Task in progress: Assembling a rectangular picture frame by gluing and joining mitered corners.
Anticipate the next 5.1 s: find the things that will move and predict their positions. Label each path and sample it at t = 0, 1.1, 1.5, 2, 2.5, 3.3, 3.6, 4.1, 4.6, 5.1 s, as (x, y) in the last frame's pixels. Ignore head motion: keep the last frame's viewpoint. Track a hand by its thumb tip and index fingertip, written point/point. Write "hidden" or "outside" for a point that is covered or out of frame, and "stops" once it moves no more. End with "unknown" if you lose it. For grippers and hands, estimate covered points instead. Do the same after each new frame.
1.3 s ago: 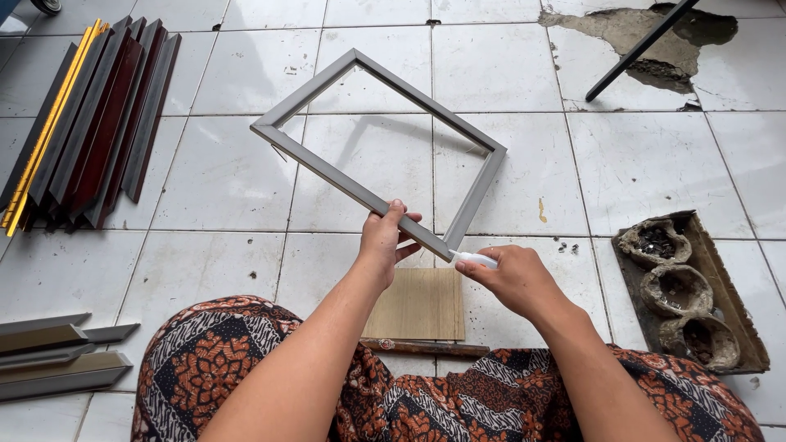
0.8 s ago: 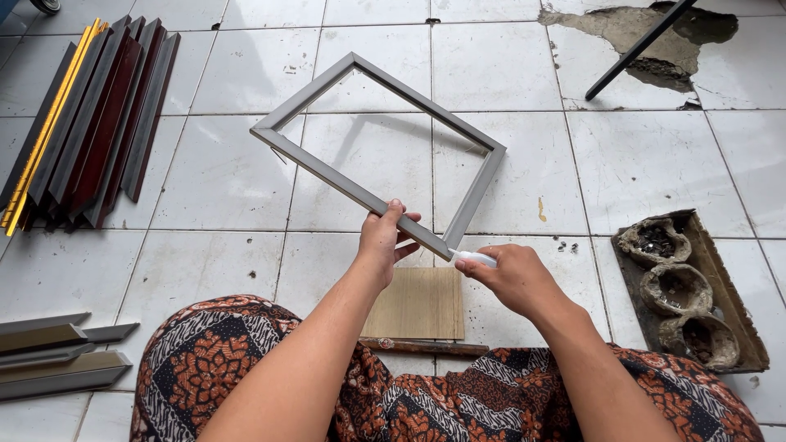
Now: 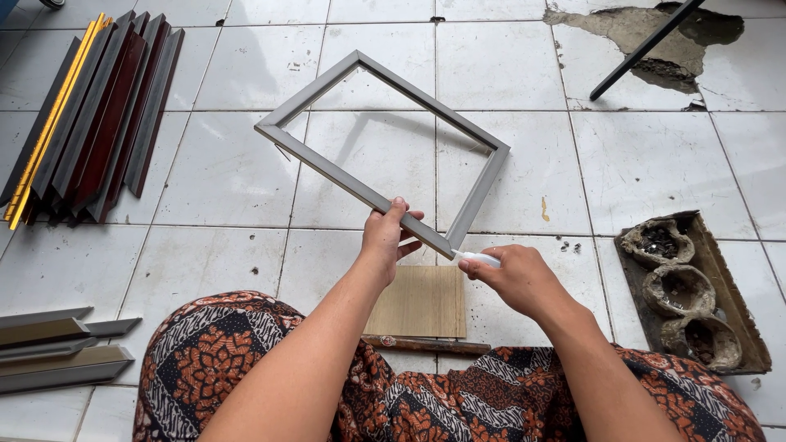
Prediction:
rectangular picture frame: (382, 153) (381, 157) (381, 158) (386, 73) (645, 139) (556, 130) (504, 168) (589, 95) (414, 107) (456, 155)
small white glue bottle: (480, 259) (485, 256) (528, 240) (530, 248) (535, 261) stops
left hand: (397, 200)/(401, 209) (397, 199)/(402, 207) (396, 198)/(403, 205) (437, 187)/(435, 188) (424, 227)/(406, 208) (450, 225)/(425, 212) (346, 176)/(357, 200) (524, 297)/(510, 238) (359, 196)/(384, 202) (364, 195)/(389, 203)
right hand: (467, 265)/(474, 278) (471, 256)/(478, 274) (522, 251)/(524, 236) (515, 251)/(512, 233) (604, 257)/(581, 237) (554, 274)/(531, 262) (628, 243)/(592, 242) (627, 248)/(589, 230) (605, 245)/(548, 223) (571, 232)/(535, 240)

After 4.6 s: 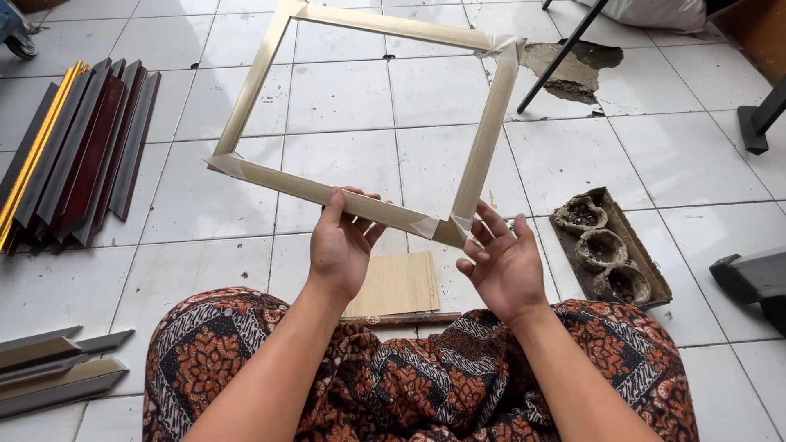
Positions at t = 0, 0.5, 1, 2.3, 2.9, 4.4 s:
rectangular picture frame: (371, 120) (405, 157) (467, 121) (437, 152) (443, 126) (433, 112)
left hand: (332, 189)/(352, 193) (336, 192)/(357, 198) (367, 197)/(398, 194) (311, 181)/(338, 190) (437, 219)/(437, 194) (410, 219)/(412, 199)
right hand: (519, 216)/(477, 203) (495, 209)/(472, 220) (537, 209)/(522, 205) (491, 221)/(474, 223) (474, 229)/(460, 213) (408, 234)/(411, 196)

